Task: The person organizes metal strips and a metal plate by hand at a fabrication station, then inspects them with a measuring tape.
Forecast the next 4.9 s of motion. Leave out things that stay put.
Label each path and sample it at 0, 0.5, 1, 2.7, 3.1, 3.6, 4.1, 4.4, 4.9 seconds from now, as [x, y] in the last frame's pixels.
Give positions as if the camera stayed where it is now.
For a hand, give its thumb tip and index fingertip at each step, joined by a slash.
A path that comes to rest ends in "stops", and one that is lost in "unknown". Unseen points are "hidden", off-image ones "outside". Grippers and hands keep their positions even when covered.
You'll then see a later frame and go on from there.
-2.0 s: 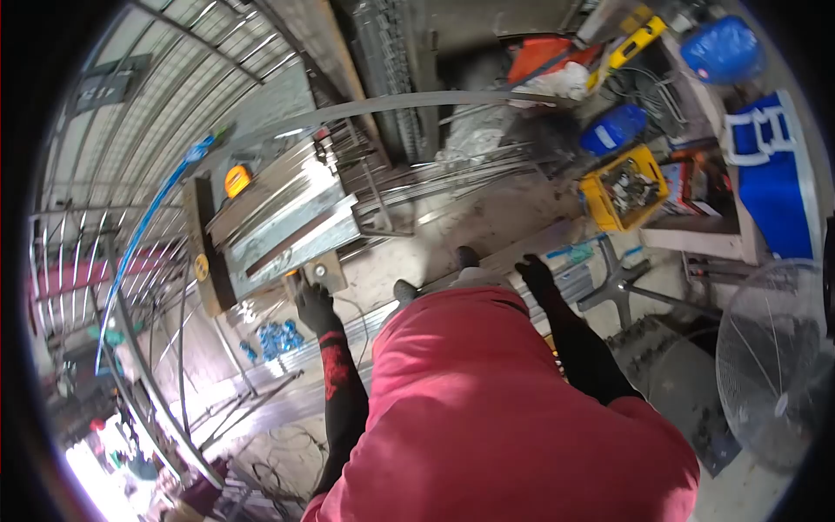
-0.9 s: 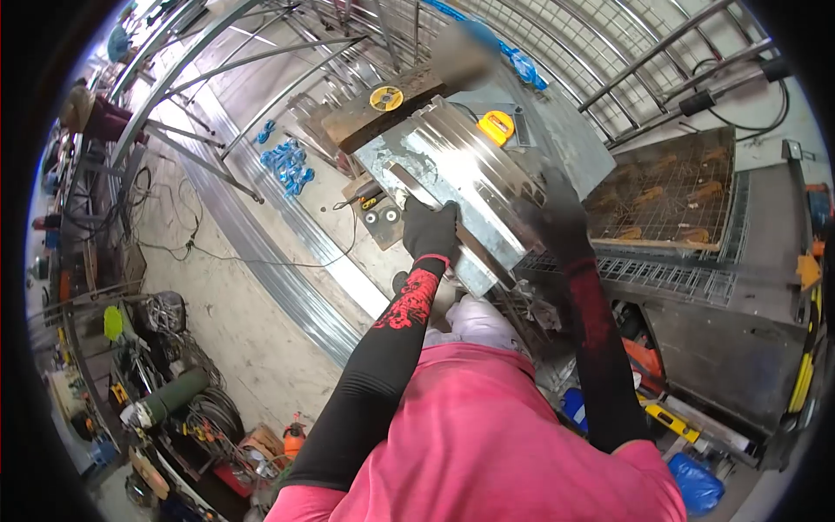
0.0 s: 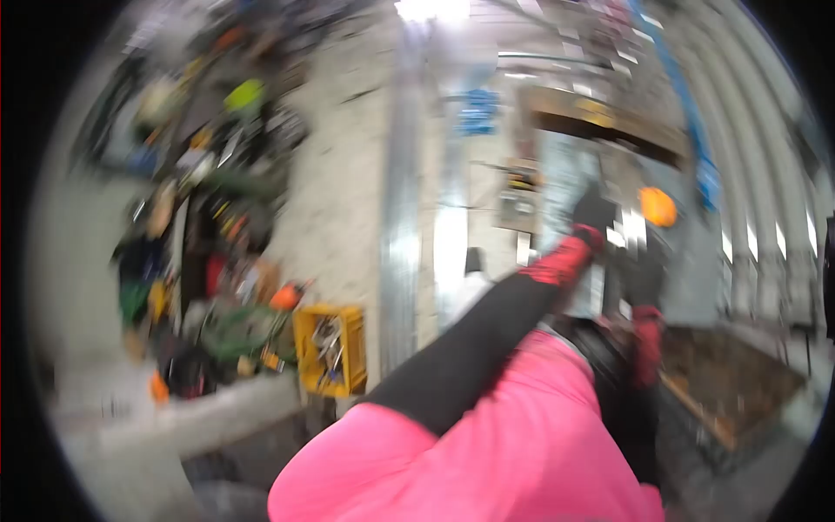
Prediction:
bunch of square steel tubes: hidden hidden hidden hidden [653, 235] [649, 233] [580, 199] [579, 205] [579, 234]
left hand: [609, 212]/[604, 209] [609, 208]/[596, 206] [617, 206]/[602, 203] [609, 233]/[609, 232] [632, 229]/[654, 219] [612, 222]/[632, 220] [535, 232]/[519, 210] [560, 228]/[528, 215] [542, 244]/[532, 234]
right hand: [616, 260]/[627, 247] [628, 253]/[648, 225] [624, 254]/[647, 228] [609, 262]/[643, 239] [612, 255]/[644, 244] [627, 259]/[653, 248] [648, 260]/[660, 249] [590, 237]/[601, 217] [571, 224]/[580, 217]

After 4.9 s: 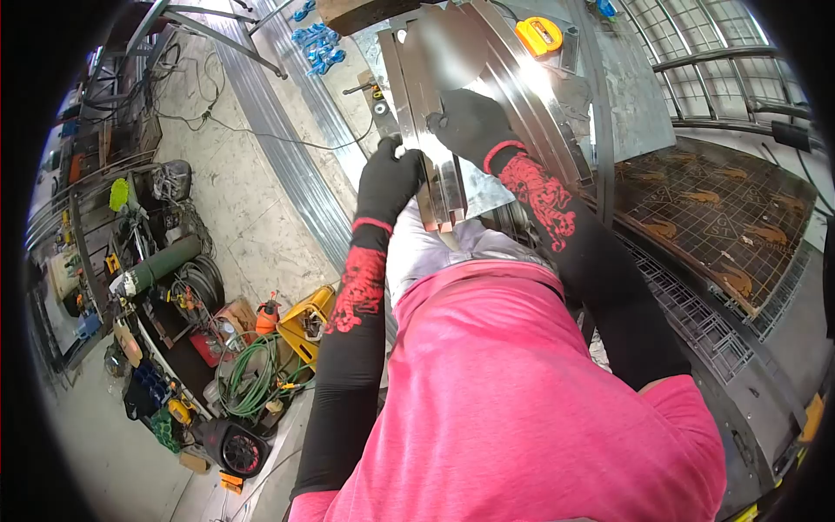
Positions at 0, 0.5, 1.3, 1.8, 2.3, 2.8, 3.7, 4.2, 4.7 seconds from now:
bunch of square steel tubes: [424, 133] [431, 126] [468, 127] [468, 127] [468, 127] [468, 127] [468, 127] hidden hidden
pair of square steel tubes: hidden hidden [495, 109] [518, 90] [417, 34] [410, 131] [420, 146] hidden hidden
square steel tube: hidden hidden hidden hidden hidden hidden hidden [415, 170] [306, 270]
left hand: [415, 152]/[404, 145] [437, 174]/[414, 163] [501, 130]/[519, 105] [508, 92]/[518, 81] [445, 9]/[403, 18] [411, 114]/[388, 110] [429, 167]/[401, 151] [440, 202]/[419, 194] [334, 269]/[319, 250]
right hand: [434, 112]/[443, 97] [450, 127]/[445, 99] [565, 178]/[592, 144] [594, 173]/[611, 149] [476, 119]/[483, 70] [474, 136]/[479, 133] [491, 161]/[493, 133] [498, 175]/[498, 148] [308, 281]/[260, 266]

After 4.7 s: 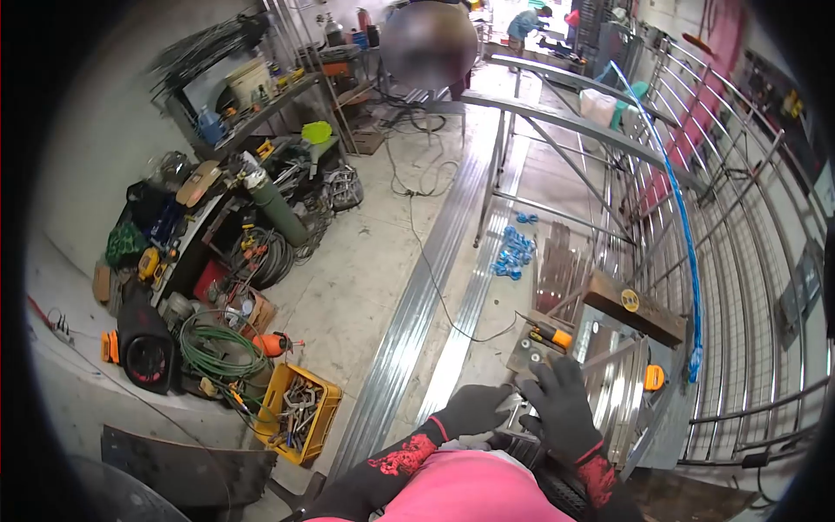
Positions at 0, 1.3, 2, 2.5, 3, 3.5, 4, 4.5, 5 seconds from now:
square steel tube: [514, 402] [433, 298] [413, 335] [380, 314] [413, 276] [499, 376] [557, 387] [550, 390] [550, 390]
angle-cut square steel tube: hidden hidden hidden hidden hidden hidden hidden [582, 384] [605, 388]
left hand: [509, 414]/[505, 397] [433, 388]/[429, 367] [378, 401]/[386, 414] [355, 352]/[377, 363] [376, 281]/[374, 275] [498, 324]/[514, 325] [581, 361]/[596, 362] [570, 388]/[595, 385] [597, 375]/[619, 374]
right hand: [532, 410]/[534, 382] [401, 309]/[394, 312] [436, 265]/[416, 276] [394, 244]/[391, 240] [463, 252]/[458, 250] [496, 428]/[500, 425] [551, 459]/[547, 452] [551, 471]/[553, 466] [590, 459]/[596, 452]

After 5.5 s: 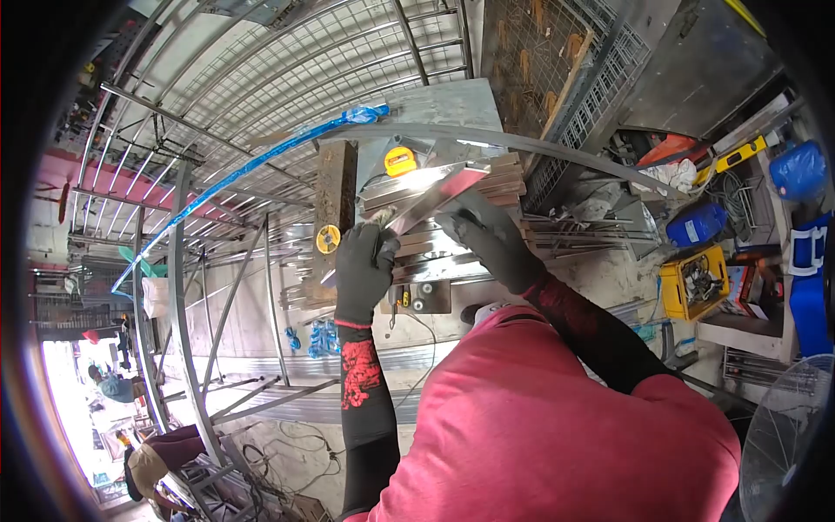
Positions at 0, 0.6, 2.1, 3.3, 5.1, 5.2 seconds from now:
angle-cut square steel tube: [407, 218] [284, 418] outside outside outside outside
left hand: [389, 247]/[385, 237] [339, 409]/[335, 413] outside outside outside/[178, 516] [179, 521]/[177, 514]
right hand: [457, 224]/[443, 212] [296, 337]/[295, 343] outside [242, 482]/[244, 481] [231, 481]/[232, 481] [238, 482]/[238, 481]

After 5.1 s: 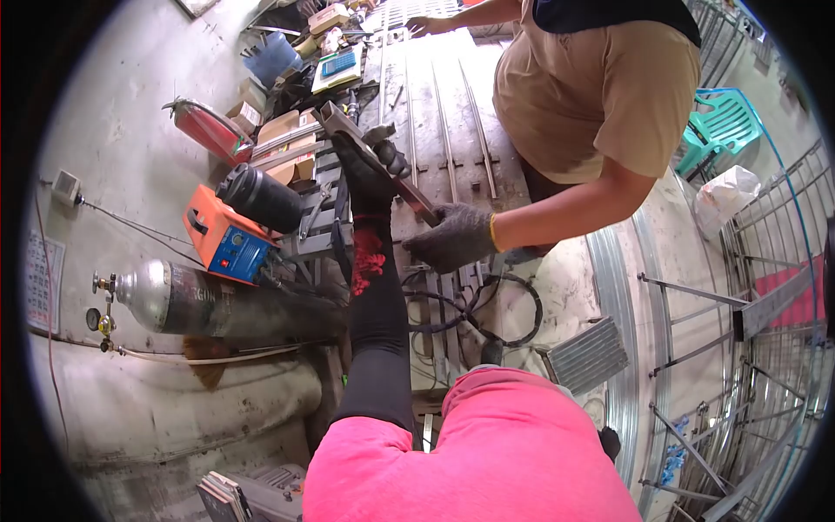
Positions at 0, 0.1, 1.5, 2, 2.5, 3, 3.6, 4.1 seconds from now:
angle-cut square steel tube: [378, 166] [388, 153] [371, 97] stops
left hand: [334, 137]/[388, 136] [352, 129]/[391, 122] [441, 184]/[442, 185] [461, 205]/[452, 193] stops
right hand: [599, 431]/[599, 433] [588, 434]/[593, 437] [561, 446]/[572, 447] [571, 448]/[582, 448] [576, 438]/[579, 445] [566, 446]/[577, 447] [568, 441]/[575, 445] [575, 441]/[582, 446]

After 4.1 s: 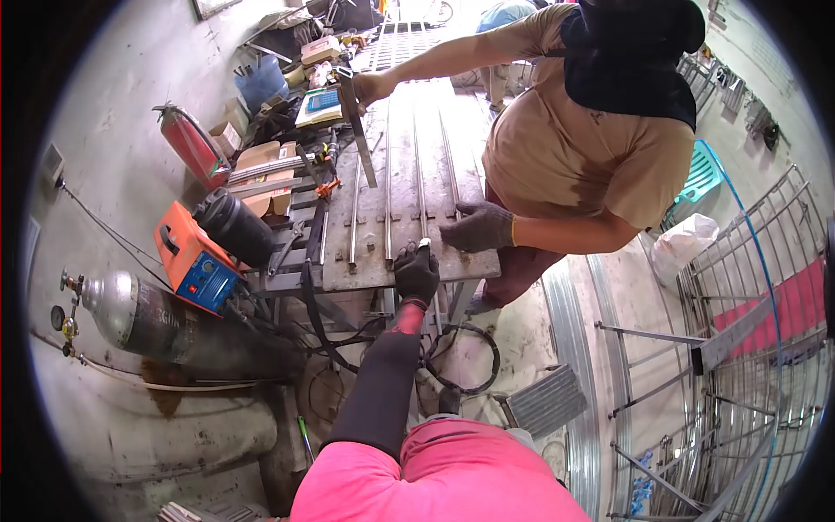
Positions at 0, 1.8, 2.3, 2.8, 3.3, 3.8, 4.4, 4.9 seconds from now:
right hand: [540, 481]/[547, 485] [534, 481]/[541, 484] [527, 483]/[536, 484] [521, 485]/[529, 487] [528, 482]/[537, 483] stops

